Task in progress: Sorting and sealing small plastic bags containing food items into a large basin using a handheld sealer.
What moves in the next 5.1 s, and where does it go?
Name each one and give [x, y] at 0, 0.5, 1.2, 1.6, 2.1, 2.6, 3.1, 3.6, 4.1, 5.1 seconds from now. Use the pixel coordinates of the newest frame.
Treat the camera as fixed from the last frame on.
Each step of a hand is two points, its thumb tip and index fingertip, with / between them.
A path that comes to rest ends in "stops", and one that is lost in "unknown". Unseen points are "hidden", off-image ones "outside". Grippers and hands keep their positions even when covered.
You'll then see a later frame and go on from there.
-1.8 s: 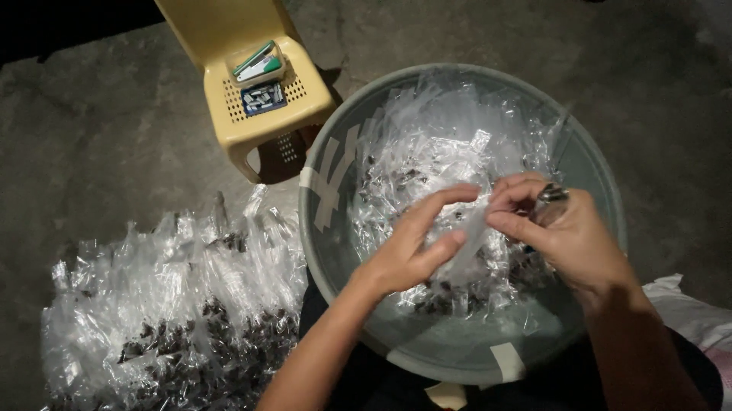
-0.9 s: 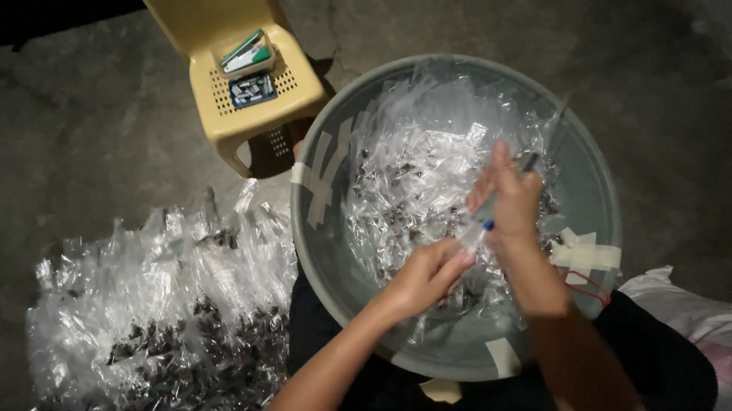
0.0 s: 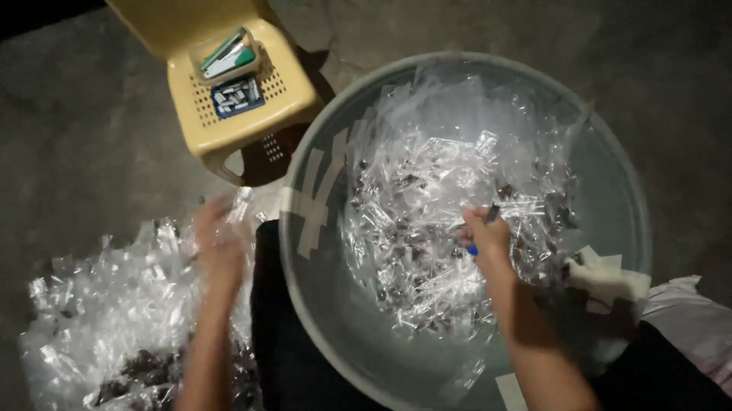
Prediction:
metal stapler with blue end: [483, 228] [525, 234] [592, 243] [596, 251] [601, 222] [576, 262] [571, 248] [570, 253] [653, 253] [615, 253]
bunch of small clear filled bags: hidden [501, 230] [515, 245] [498, 258] [508, 235] [479, 278] [481, 273] [481, 263] [544, 274] [528, 264]
left hand: [252, 222]/[230, 200] [461, 183]/[446, 175] [481, 199]/[473, 186] [463, 225]/[471, 229] [459, 237]/[467, 239] [462, 244]/[467, 239] [466, 260]/[485, 256] [479, 265]/[490, 262] [524, 309]/[519, 315] [519, 234]/[517, 231]
right hand: [468, 214]/[474, 214] [512, 212]/[518, 215] [543, 227]/[534, 220] [547, 230]/[558, 222] [569, 189]/[571, 170] [506, 256]/[503, 233] [506, 239]/[518, 231] [510, 258]/[499, 210] [593, 249]/[589, 245] [560, 246]/[557, 212]

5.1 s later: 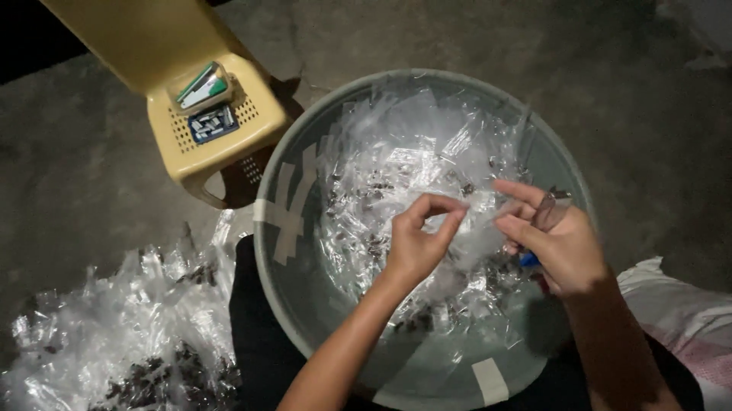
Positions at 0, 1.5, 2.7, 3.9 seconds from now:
metal stapler with blue end: [546, 221] [514, 198] [585, 207] [544, 188]
bunch of small clear filled bags: [475, 240] [167, 331] hidden hidden
bunch of small clear filled bags: hidden hidden [515, 221] [448, 224]
left hand: [462, 213]/[462, 210] [180, 325]/[194, 316] [448, 168]/[444, 171] [400, 222]/[418, 221]
right hand: [500, 221]/[496, 192] [487, 201]/[489, 209] [542, 202]/[540, 198] [501, 180]/[509, 176]

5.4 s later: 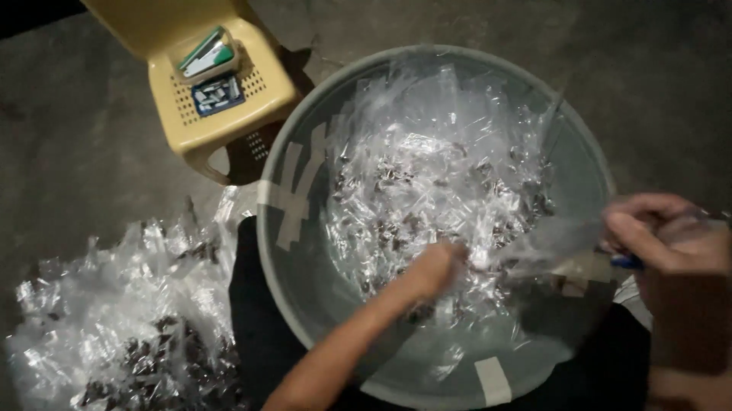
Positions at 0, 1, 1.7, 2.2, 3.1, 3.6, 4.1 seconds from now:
metal stapler with blue end: [652, 242] [575, 227] [580, 206] [575, 194] [519, 209] [531, 211] [476, 223]
bunch of small clear filled bags: [543, 245] [482, 223] [474, 217] [478, 232] [432, 246] [439, 271] [423, 258]
left hand: [451, 265]/[464, 259] [464, 164]/[451, 155] [435, 222]/[446, 196] [437, 239]/[467, 208] [414, 278]/[425, 209] [460, 241]/[473, 264] [429, 227]/[433, 252]
right hand: [609, 214]/[608, 216] [529, 226]/[522, 197] [532, 203]/[508, 172] [526, 199]/[503, 178] [469, 223]/[468, 219] [471, 209]/[483, 198] [464, 193]/[442, 180]

